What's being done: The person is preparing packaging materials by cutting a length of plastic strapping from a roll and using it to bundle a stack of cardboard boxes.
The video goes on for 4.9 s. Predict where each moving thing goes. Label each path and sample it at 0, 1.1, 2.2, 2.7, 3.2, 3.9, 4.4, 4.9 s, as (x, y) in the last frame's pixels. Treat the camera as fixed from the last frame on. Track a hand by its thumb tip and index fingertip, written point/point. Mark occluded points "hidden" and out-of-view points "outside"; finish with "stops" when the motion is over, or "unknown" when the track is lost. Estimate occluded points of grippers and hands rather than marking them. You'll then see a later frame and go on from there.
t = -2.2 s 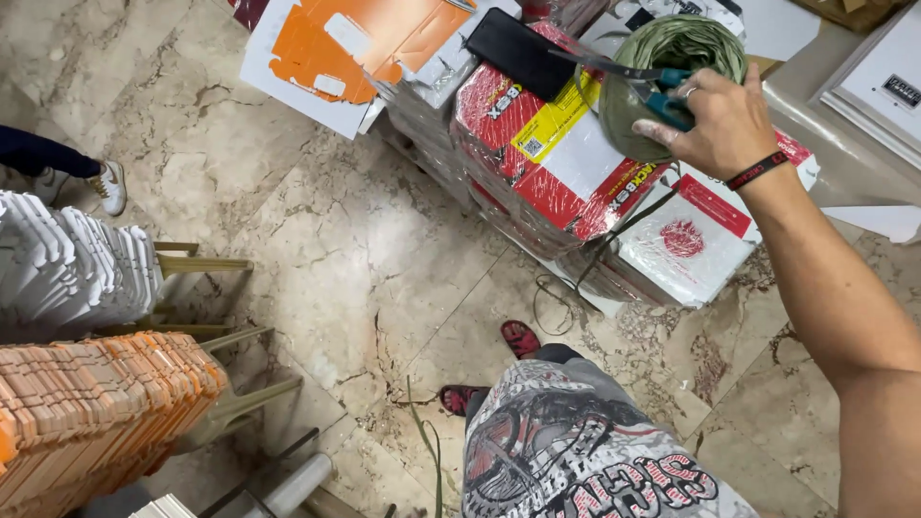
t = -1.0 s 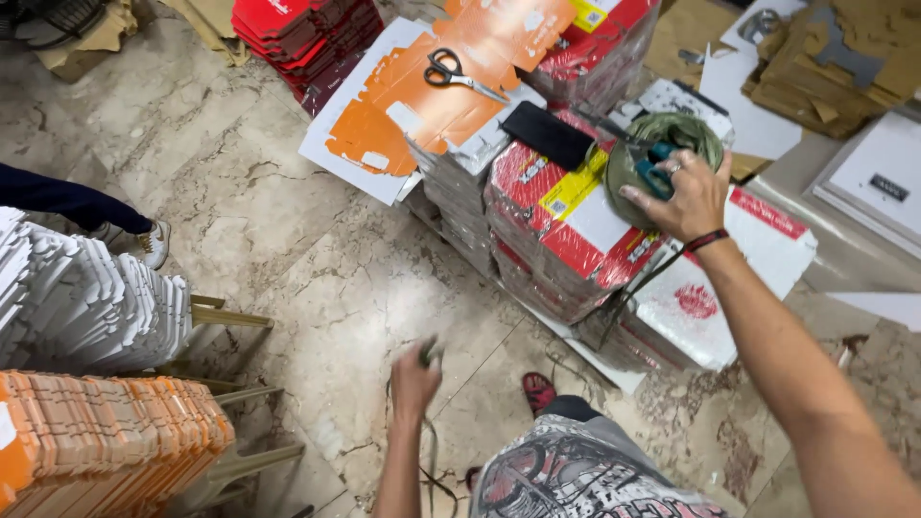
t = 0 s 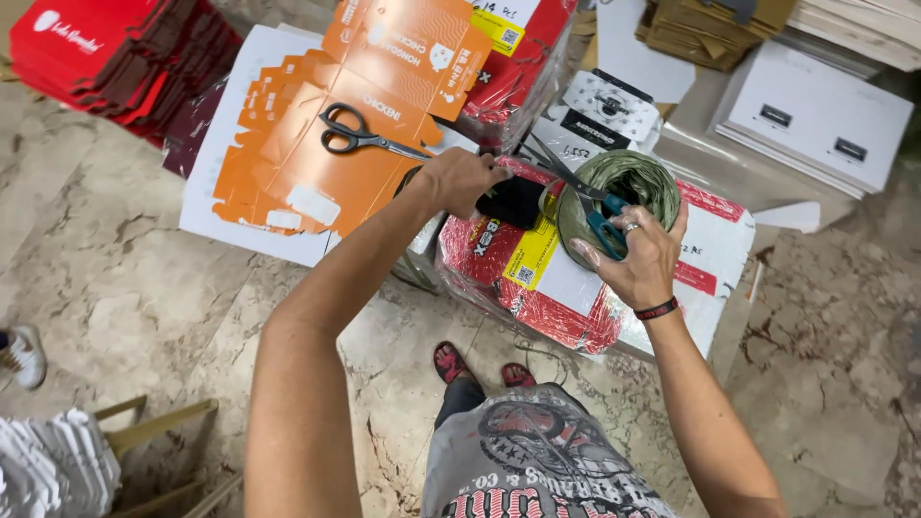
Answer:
green plastic strapping strip: (409, 178) (327, 290) outside outside outside outside outside outside
teal-handled scissors: (590, 199) (607, 187) hidden hidden hidden hidden hidden hidden
left hand: (471, 208)/(508, 173) (356, 270)/(327, 227) outside outside outside outside outside outside
right hand: (577, 244)/(610, 229) (617, 221)/(634, 195) outside outside unknown

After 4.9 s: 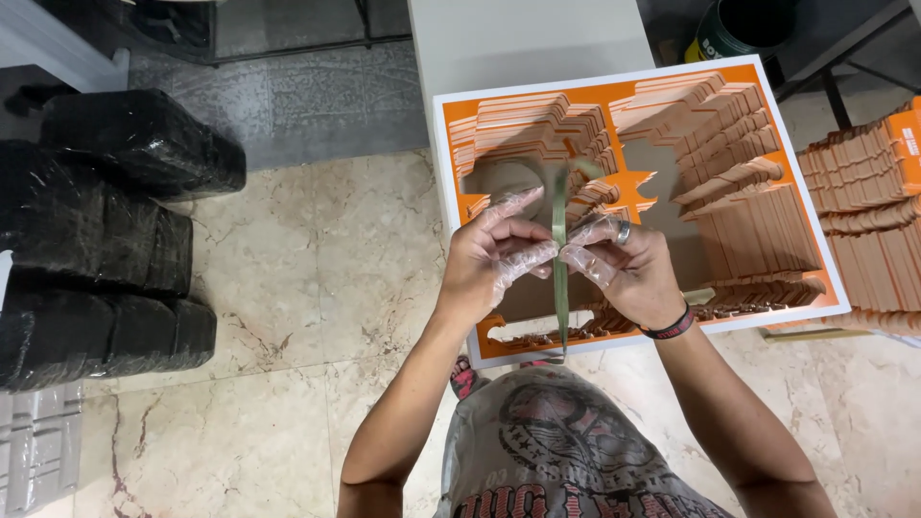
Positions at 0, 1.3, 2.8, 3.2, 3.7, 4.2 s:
left hand: (549, 251)/(538, 196) (548, 274)/(534, 218) (554, 264)/(551, 231) (555, 260)/(554, 223) (553, 263)/(539, 214) (548, 259)/(535, 207)
right hand: (574, 257)/(572, 250) (573, 252)/(571, 243) (571, 262)/(582, 236) (573, 262)/(584, 230) (567, 261)/(571, 218) (554, 263)/(559, 248)

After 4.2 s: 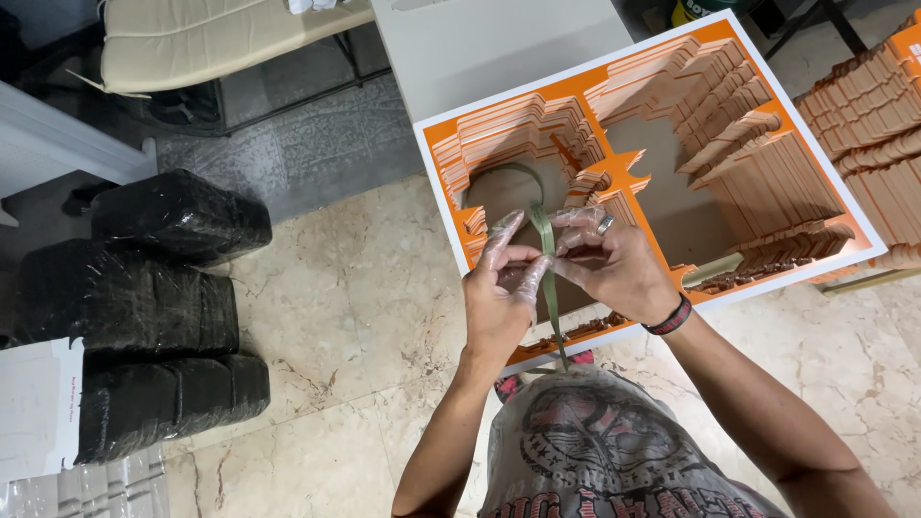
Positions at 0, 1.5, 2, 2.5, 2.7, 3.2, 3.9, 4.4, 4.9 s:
green plastic strapping strip: (548, 256) (562, 235) (741, 221) outside outside outside (915, 321) (875, 291) (686, 277)
green plastic strapping strip: hidden (546, 277) (509, 218) (542, 210) (551, 210) (606, 193) stops
left hand: (543, 263)/(519, 215) (468, 255)/(458, 210) (208, 267)/(203, 241) (554, 153)/(552, 116) (642, 163)/(653, 137) (846, 206)/(849, 138) (832, 308)/(849, 326) (856, 265)/(854, 288) (690, 269)/(684, 266)
right hand: (550, 265)/(551, 250) (656, 224)/(657, 178) unknown

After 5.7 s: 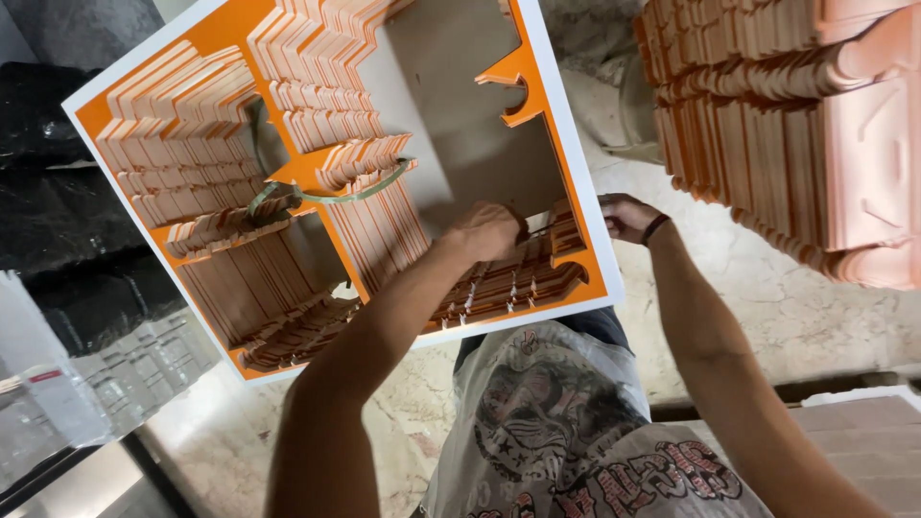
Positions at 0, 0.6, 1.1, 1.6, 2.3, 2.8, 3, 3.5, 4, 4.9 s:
green plastic strapping strip: (544, 227) (586, 234) (649, 243) (680, 287) (635, 263) (622, 259) (616, 258) (603, 254) (604, 249) (613, 276)
left hand: (515, 238)/(502, 247) (530, 295)/(542, 291) (636, 301)/(643, 288) (671, 273)/(690, 255) (662, 312)/(664, 307) (668, 319)/(670, 340) (667, 300)/(678, 289) (581, 247)/(595, 251) (593, 247)/(607, 244) (611, 291)/(595, 283)
right hand: (584, 209)/(578, 203) (652, 197)/(658, 193) (668, 227)/(677, 239) (732, 327)/(729, 327) (627, 248)/(619, 247) (611, 237)/(577, 246) (610, 253)/(590, 258) (604, 278)/(614, 273) (604, 257)/(615, 250) (631, 290)/(642, 297)

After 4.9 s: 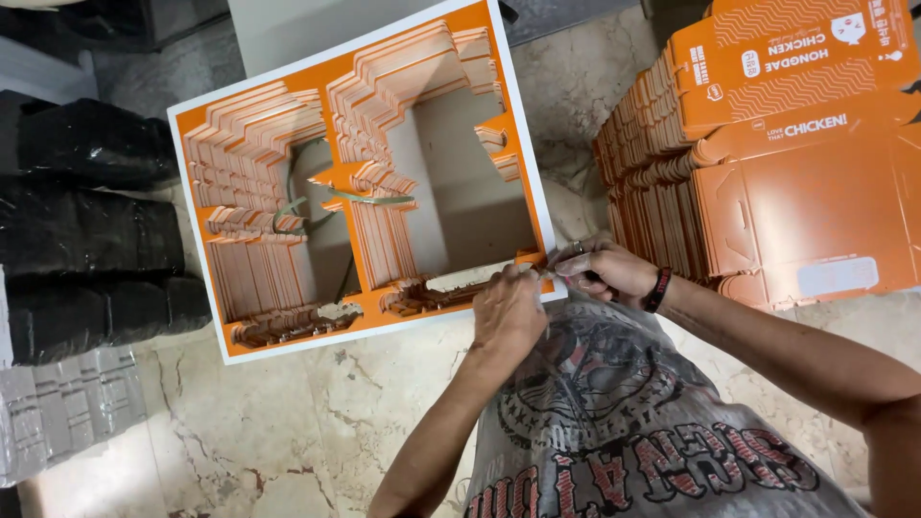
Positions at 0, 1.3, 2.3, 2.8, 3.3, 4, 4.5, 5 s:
green plastic strapping strip: (545, 269) (562, 256) (552, 270) (581, 277) (614, 284) (569, 263) (563, 274) (570, 256)
left hand: (544, 284)/(535, 285) (555, 285)/(558, 301) (527, 289)/(511, 303) (592, 300)/(595, 296) (574, 216)/(578, 218) (538, 246)/(551, 244) (559, 284)/(565, 284) (563, 271)/(569, 252)
right hand: (555, 271)/(563, 278) (584, 260)/(580, 270) (585, 274)/(582, 286) (515, 292)/(523, 287) (616, 261)/(613, 267) (588, 262)/(583, 260) (560, 280)/(548, 273) (574, 259)/(571, 261)

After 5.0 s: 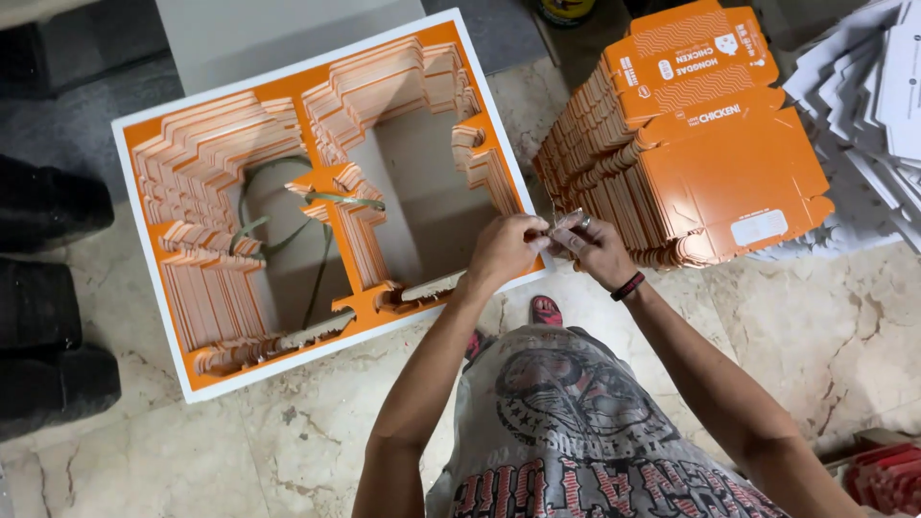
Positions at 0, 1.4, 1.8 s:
left hand: (546, 243)/(548, 226) (545, 236)/(547, 226) (498, 246)/(497, 228)
right hand: (557, 227)/(554, 230) (556, 231)/(552, 226) (572, 247)/(579, 250)

